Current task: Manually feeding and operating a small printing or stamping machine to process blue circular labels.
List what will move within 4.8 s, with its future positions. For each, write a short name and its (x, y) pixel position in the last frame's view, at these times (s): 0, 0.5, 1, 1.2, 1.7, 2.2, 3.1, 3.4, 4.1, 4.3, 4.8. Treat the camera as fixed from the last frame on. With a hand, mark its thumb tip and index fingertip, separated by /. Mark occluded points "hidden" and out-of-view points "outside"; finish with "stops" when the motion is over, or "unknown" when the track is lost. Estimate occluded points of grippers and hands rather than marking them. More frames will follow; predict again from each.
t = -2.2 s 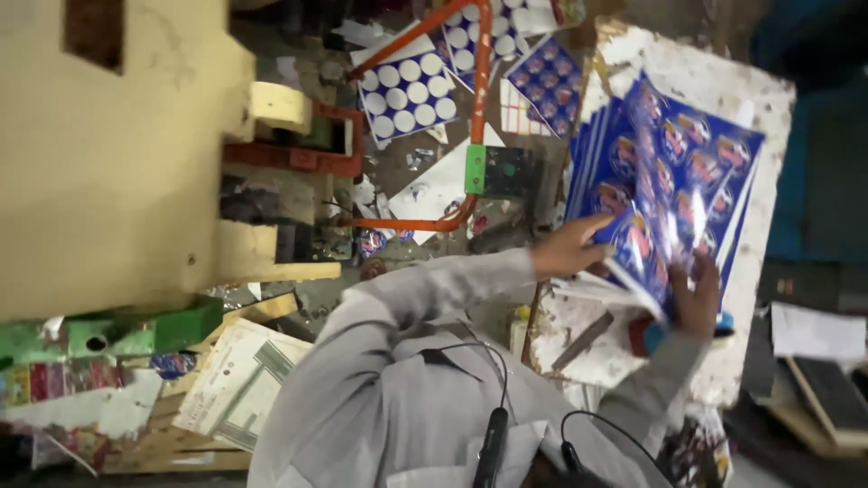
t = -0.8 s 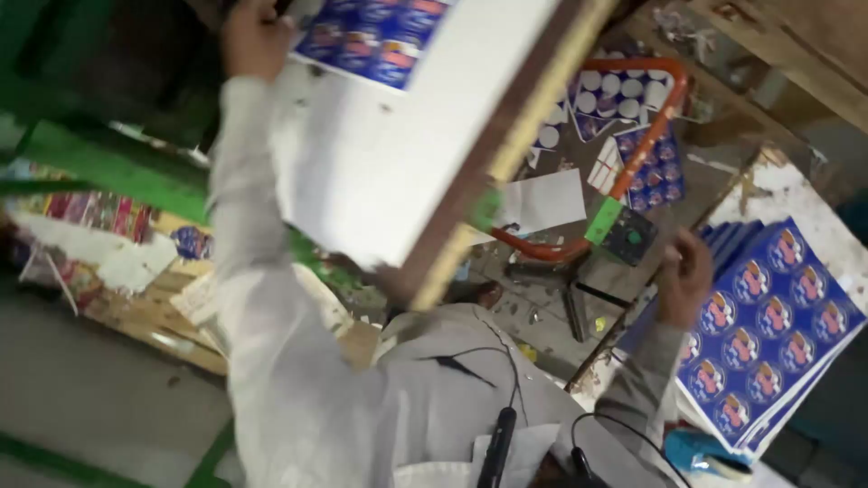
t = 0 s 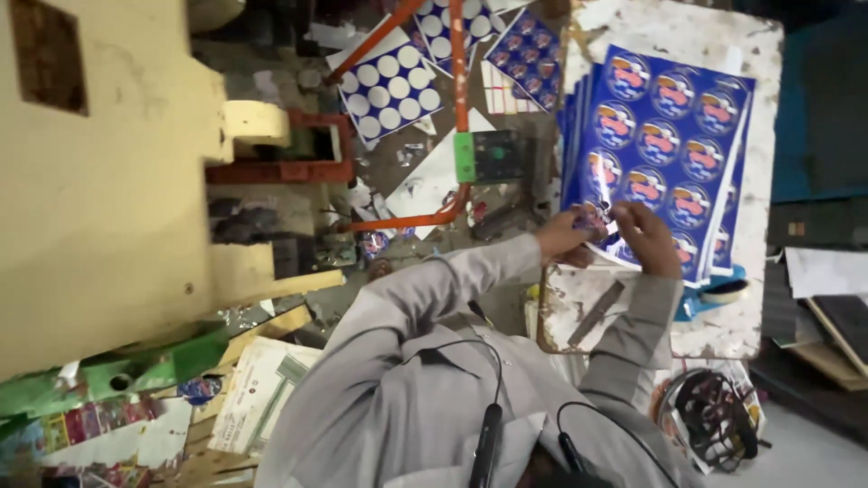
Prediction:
blue label sheet: (656, 160) (517, 143) (185, 120) (217, 113) outside outside outside hidden hidden hidden hidden
blue label sheet: hidden (647, 177) (647, 177) (647, 177) (647, 177) (669, 163) (335, 123) (186, 126) (75, 166) hidden hidden
blue label sheet: hidden hidden hidden hidden hidden hidden (614, 203) (614, 203) (614, 203) (614, 203) (659, 162)
left hand: (599, 232)/(599, 219) (399, 245)/(408, 224) (106, 167)/(104, 170) (134, 172)/(114, 174) outside (516, 213)/(529, 213) (225, 215)/(223, 183) (127, 164)/(122, 164) (26, 225)/(4, 212) (44, 334)/(74, 327) (587, 226)/(590, 225)
right hand: (617, 219)/(620, 215) (541, 241)/(540, 215) (240, 116)/(237, 94) (274, 129)/(274, 93) (555, 226)/(579, 216) (579, 213)/(593, 214) (447, 181)/(439, 153) (250, 109)/(243, 89) (562, 217)/(578, 201) (576, 237)/(596, 236) (605, 214)/(610, 212)

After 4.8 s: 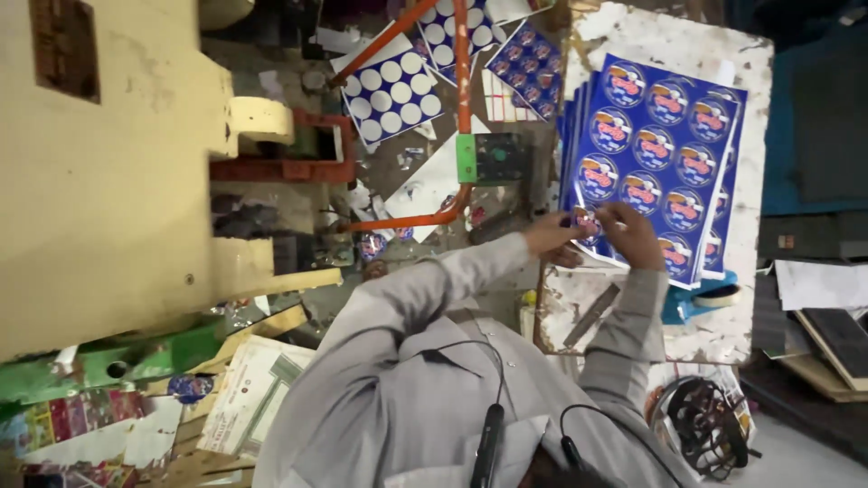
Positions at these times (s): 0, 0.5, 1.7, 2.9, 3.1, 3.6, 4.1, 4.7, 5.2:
blue label sheet: (654, 165) (500, 150) (99, 152) (99, 152) (99, 152) (99, 152) hidden hidden hidden
blue label sheet: hidden (632, 191) (632, 191) (534, 178) (340, 149) (240, 104) (140, 144) stops
blue label sheet: hidden hidden hidden (666, 179) (666, 179) (666, 179) (666, 179) (667, 170) (590, 198)
left hand: (583, 229)/(587, 229) (410, 232)/(417, 210) (16, 213)/outside (439, 251)/(451, 224) (234, 230)/(241, 209) (171, 169)/(154, 170) (7, 251)/outside (544, 219)/(551, 214) (503, 246)/(515, 218)
right hand: (602, 218)/(607, 216) (546, 251)/(543, 222) (557, 208)/(578, 196) (581, 250)/(581, 225) (454, 193)/(444, 162) (298, 123)/(300, 92) (551, 222)/(574, 209) (589, 215)/(602, 213) (628, 255)/(630, 234)

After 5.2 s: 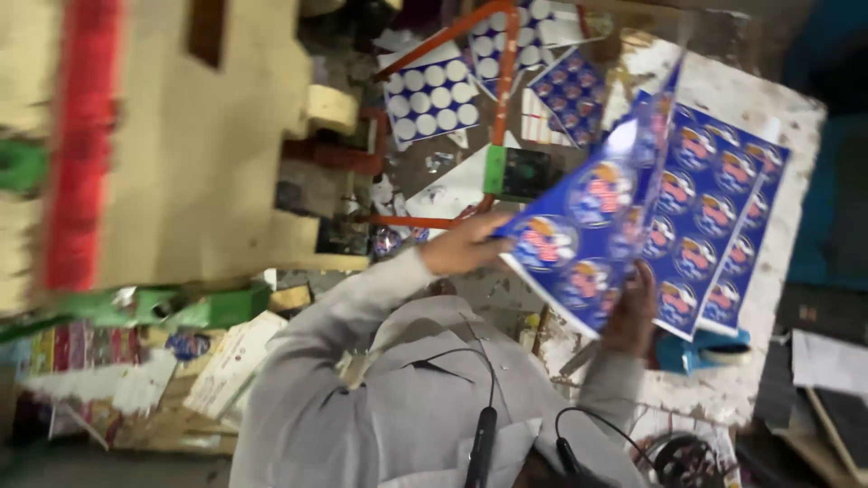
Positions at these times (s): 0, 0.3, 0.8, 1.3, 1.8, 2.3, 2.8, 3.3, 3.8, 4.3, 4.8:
blue label sheet: (604, 217) (401, 106) (264, 62) (36, 58) (36, 58) (36, 58) (36, 58) hidden hidden hidden hidden
blue label sheet: (698, 217) (698, 217) (698, 217) (698, 217) (675, 230) (618, 243) (354, 94) (274, 73) hidden hidden hidden
blue label sheet: hidden hidden hidden hidden hidden (674, 229) (674, 229) (674, 229) (674, 229) (666, 229) (573, 227)
left hand: (514, 247)/(530, 222) (255, 187)/(267, 161) (178, 121)/(162, 122) outside (530, 234)/(541, 230) (584, 269)/(606, 222) (181, 153)/(174, 130) (161, 134)/(145, 134) outside (571, 265)/(579, 262) (494, 276)/(511, 244)
right hand: (631, 279)/(636, 259) (487, 181)/(477, 153) (323, 98)/(325, 77) (549, 235)/(574, 228) (600, 258)/(612, 259) (653, 296)/(658, 282) (413, 159)/(408, 129) (320, 122)/(326, 97) (555, 267)/(581, 262) (599, 264)/(608, 259) (613, 302)/(617, 279)

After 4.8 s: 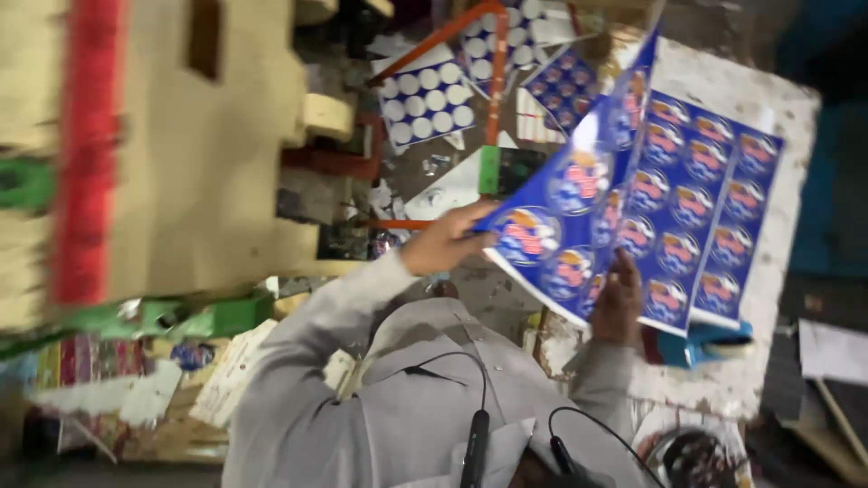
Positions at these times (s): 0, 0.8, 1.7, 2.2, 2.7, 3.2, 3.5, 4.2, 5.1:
blue label sheet: (576, 203) (267, 83) hidden hidden (190, 85) hidden hidden hidden hidden
blue label sheet: (675, 210) (675, 210) (637, 216) (592, 197) (406, 134) (304, 95) (244, 107) hidden (157, 132)
blue label sheet: hidden hidden (702, 233) (702, 233) (702, 233) (702, 233) (702, 233) (703, 226) (392, 126)
left hand: (498, 241)/(513, 210) (170, 134)/(156, 135) (404, 217)/(421, 213) (506, 234)/(510, 229) (284, 198)/(278, 161) (212, 125)/(194, 124) (159, 141)/(135, 130) (521, 237)/(541, 237) (244, 179)/(253, 161)
right hand: (618, 272)/(622, 249) (318, 101)/(326, 73) (565, 254)/(579, 253) (588, 307)/(607, 298) (509, 210)/(507, 178) (365, 84)/(371, 57) (475, 174)/(483, 152) (617, 260)/(622, 263) (497, 182)/(495, 157)

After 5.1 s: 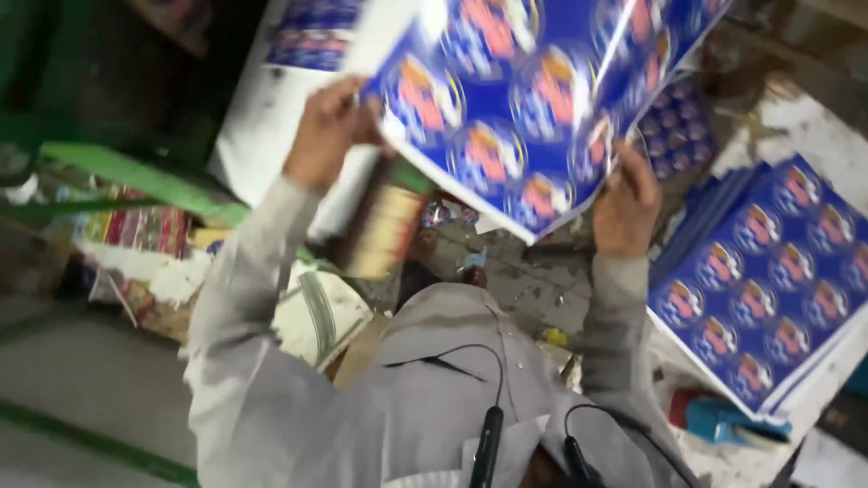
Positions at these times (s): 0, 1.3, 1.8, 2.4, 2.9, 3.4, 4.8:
blue label sheet: (536, 88) hidden hidden (298, 44) hidden hidden hidden
blue label sheet: (762, 282) (788, 277) (794, 247) (510, 98) (387, 43) outside outside
blue label sheet: hidden hidden hidden (759, 281) (759, 281) (759, 281) (535, 118)
left hand: (377, 104)/(388, 89) (442, 160)/(451, 156) (705, 279)/(705, 256) (360, 109)/(371, 94) (296, 69)/(284, 66) (230, 159)/(236, 141) (393, 142)/(402, 137)
right hand: (609, 174)/(612, 149) (669, 290)/(684, 299) (747, 302)/(753, 297) (594, 171)/(587, 151) (470, 84)/(478, 63) (674, 290)/(704, 292) (632, 175)/(627, 145)

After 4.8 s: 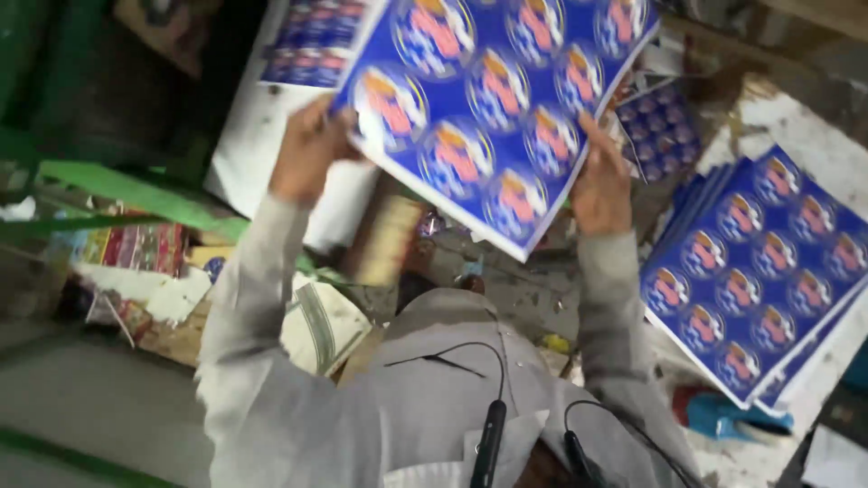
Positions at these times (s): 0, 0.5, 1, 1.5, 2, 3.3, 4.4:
blue label sheet: (495, 95) (401, 33) outside hidden hidden hidden hidden
blue label sheet: (753, 271) (753, 271) (753, 271) (786, 281) (740, 263) (236, 45) hidden
blue label sheet: hidden hidden hidden hidden (763, 264) (763, 264) (693, 262)
left hand: (354, 112)/(365, 110) (301, 72)/(287, 69) (149, 129)/(159, 121) (614, 253)/(620, 254) (687, 276)/(698, 243) (181, 84)/(172, 67) (653, 274)/(675, 252)
right hand: (588, 149)/(583, 121) (479, 55)/(483, 36) (641, 276)/(670, 273) (650, 277)/(667, 281) (735, 301)/(742, 291) (612, 233)/(636, 228) (718, 329)/(725, 314)

